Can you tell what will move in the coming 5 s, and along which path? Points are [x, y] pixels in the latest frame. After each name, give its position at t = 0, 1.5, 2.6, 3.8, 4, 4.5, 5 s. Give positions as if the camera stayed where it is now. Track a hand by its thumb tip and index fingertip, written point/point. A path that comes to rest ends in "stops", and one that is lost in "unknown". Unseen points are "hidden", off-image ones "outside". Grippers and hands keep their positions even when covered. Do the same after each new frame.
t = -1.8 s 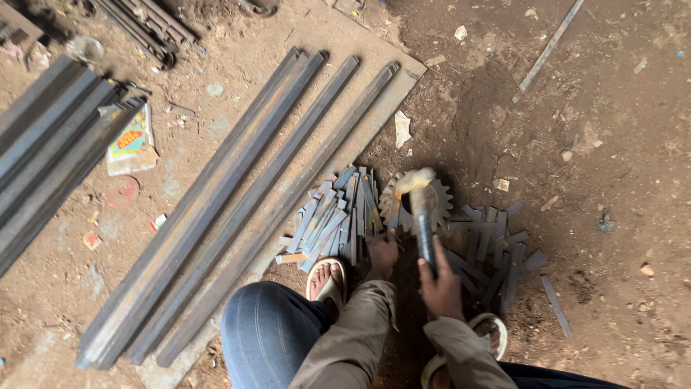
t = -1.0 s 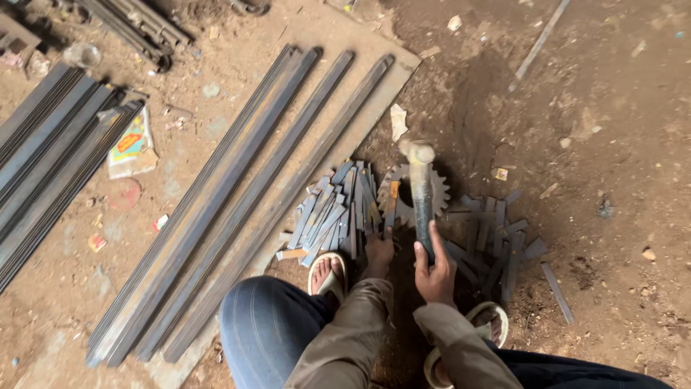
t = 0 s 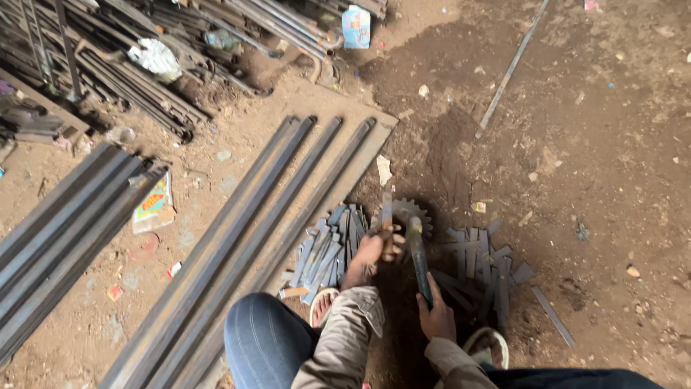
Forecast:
ball-peen hammer: [419, 259] [432, 261] [415, 251] [448, 274] stops
short flat metal strip with rust patch: [387, 221] [388, 240] [387, 235] [405, 226] [395, 225] [404, 224] [409, 217]
left hand: [386, 224]/[398, 229] [385, 255]/[378, 259] [384, 256]/[383, 265] [399, 245]/[403, 243] [398, 235]/[403, 234] [405, 231]/[408, 238] [407, 237]/[387, 241]
right hand: [419, 293]/[431, 272] [427, 319]/[428, 320] [418, 303]/[431, 308] [441, 320]/[450, 335] [438, 323]/[451, 332] [434, 323]/[449, 333] [434, 326]/[442, 326]

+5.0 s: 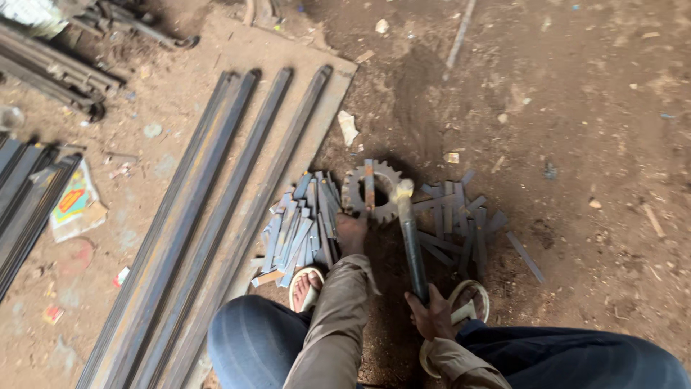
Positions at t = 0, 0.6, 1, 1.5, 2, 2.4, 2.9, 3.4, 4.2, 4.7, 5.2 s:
ball-peen hammer: [410, 238] [416, 228] [422, 239] [418, 240] [417, 240] [413, 240] [412, 231] [405, 226] [406, 213] [409, 235] [418, 238]
short flat metal strip with rust patch: [369, 187] [373, 193] [366, 192] [364, 192] [370, 197] [364, 200] [371, 182] [373, 199] [364, 196] [373, 166] [380, 208]
left hand: [370, 208]/[350, 215] [373, 212]/[349, 218] [380, 217]/[354, 204] [364, 212]/[344, 203] [367, 208]/[370, 214] [363, 187]/[380, 199] [373, 208]/[370, 210] [368, 217]/[363, 227] [364, 222]/[362, 230] [378, 195]/[373, 194] [378, 224]/[384, 220]
right hand: [408, 295]/[415, 292] [413, 282]/[419, 285] [418, 293]/[430, 294] [414, 295]/[428, 297] [413, 297]/[427, 296] [409, 297]/[423, 297] [410, 288]/[417, 289] [405, 287]/[412, 278] [408, 262]/[417, 263] [410, 286]/[424, 290] [412, 286]/[421, 294]

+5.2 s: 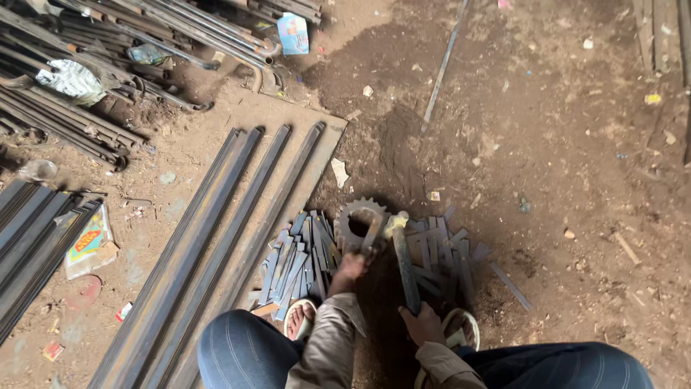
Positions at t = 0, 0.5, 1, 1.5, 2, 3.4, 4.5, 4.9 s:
ball-peen hammer: [405, 263] [405, 267] [402, 267] [396, 270] [413, 250] [397, 260] [396, 256] [398, 267]
short flat metal strip with rust patch: [370, 234] [357, 222] [364, 223] [358, 221] [365, 222] [366, 227] [365, 218] [359, 218]
left hand: [368, 249]/[374, 246] [359, 229]/[372, 241] [359, 222]/[369, 234] [357, 221]/[363, 235] [358, 246]/[352, 251] [363, 222]/[373, 230] [362, 237]/[345, 248] [360, 240]/[349, 230]
right hand: [400, 308]/[409, 317] [394, 313]/[404, 322] [394, 317]/[408, 319] [395, 319]/[407, 323] [401, 302]/[408, 296] [403, 308]/[412, 309] [399, 305]/[406, 311] [399, 321]/[410, 322]

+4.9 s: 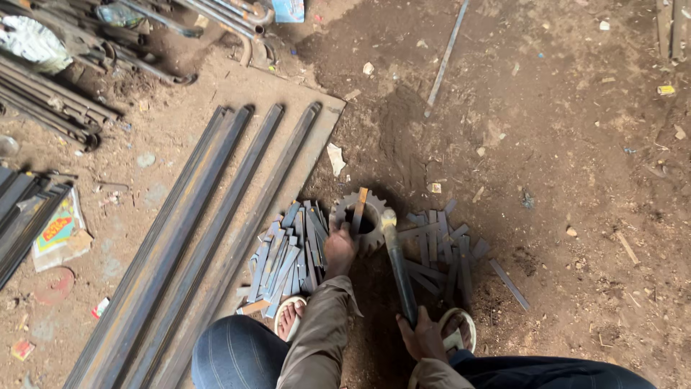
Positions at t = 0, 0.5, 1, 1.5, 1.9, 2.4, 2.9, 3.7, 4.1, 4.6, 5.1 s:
ball-peen hammer: [397, 263] [401, 265] [399, 264] [398, 264] [395, 261] [428, 246] [417, 244] [407, 216] [416, 243] [401, 286] [403, 285]
short flat metal strip with rust patch: [358, 212] [365, 212] [362, 219] [367, 211] [367, 209] [368, 211] [372, 211] [365, 214] [358, 216] [352, 233] [354, 240]
left hand: [359, 235]/[347, 224] [364, 235]/[352, 232] [361, 236]/[363, 249] [364, 204]/[381, 232] [362, 227]/[355, 234] [359, 235]/[353, 240] [358, 237]/[355, 241] [358, 236]/[350, 241] [357, 244]/[351, 247] [350, 245]/[341, 243] [353, 232]/[340, 230]
right hand: [399, 319]/[409, 320] [396, 319]/[409, 316] [392, 318]/[404, 319] [393, 318]/[405, 318] [394, 311]/[409, 307] [410, 303]/[421, 294] [402, 298]/[413, 292] [396, 267]/[403, 265] [405, 292]/[414, 296] [403, 320]/[415, 327] [400, 325]/[413, 329]

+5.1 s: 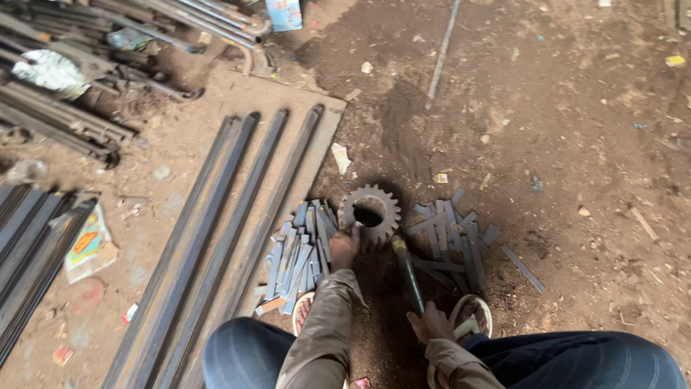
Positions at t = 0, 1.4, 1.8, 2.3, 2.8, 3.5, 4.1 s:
ball-peen hammer: [408, 274] [389, 325] [389, 327] [387, 321] [396, 341] [415, 310] [403, 244]
short flat metal strip with rust patch: [356, 233] [396, 261] stops
short flat grey metal strip: hidden hidden hidden [340, 246] [366, 221] [376, 210] [374, 209]
left hand: [356, 226]/[343, 225] [321, 290]/[312, 291] [321, 287]/[319, 290] [341, 261]/[344, 269] [364, 241]/[361, 242] [375, 236]/[348, 242] [372, 235]/[348, 235]
right hand: [408, 314]/[421, 317] [391, 340]/[404, 331] [386, 344]/[405, 333] [389, 333]/[389, 313] [410, 371]/[415, 347] [427, 345]/[434, 345] [405, 292]/[410, 292]

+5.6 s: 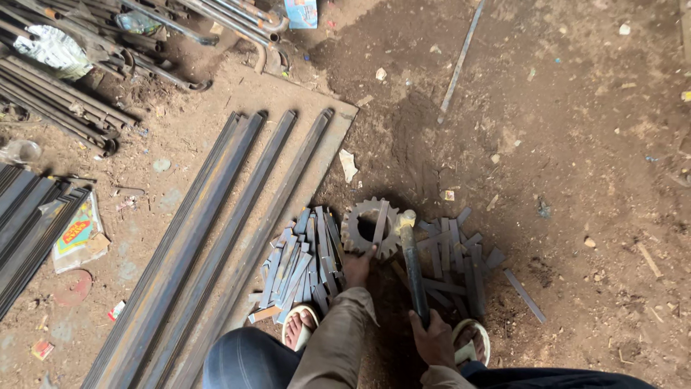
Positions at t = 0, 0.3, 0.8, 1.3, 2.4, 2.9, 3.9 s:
ball-peen hammer: [412, 266] [404, 263] [433, 238] [404, 247] [398, 254] [388, 253] [403, 271]
short flat grey metal strip: [380, 226] [380, 232] [378, 227] [376, 224] [363, 216] [366, 198] hidden
left hand: [376, 247]/[357, 250] [375, 245]/[357, 251] [375, 243]/[352, 257] [376, 243]/[361, 254] [357, 214]/[359, 213] [354, 213]/[361, 213] [401, 246]/[367, 231]
right hand: [412, 314]/[419, 322] [407, 318]/[414, 309] [426, 295]/[430, 289] [407, 290]/[410, 293] [392, 304]/[412, 302] [381, 302]/[395, 301] [394, 315]/[399, 316]

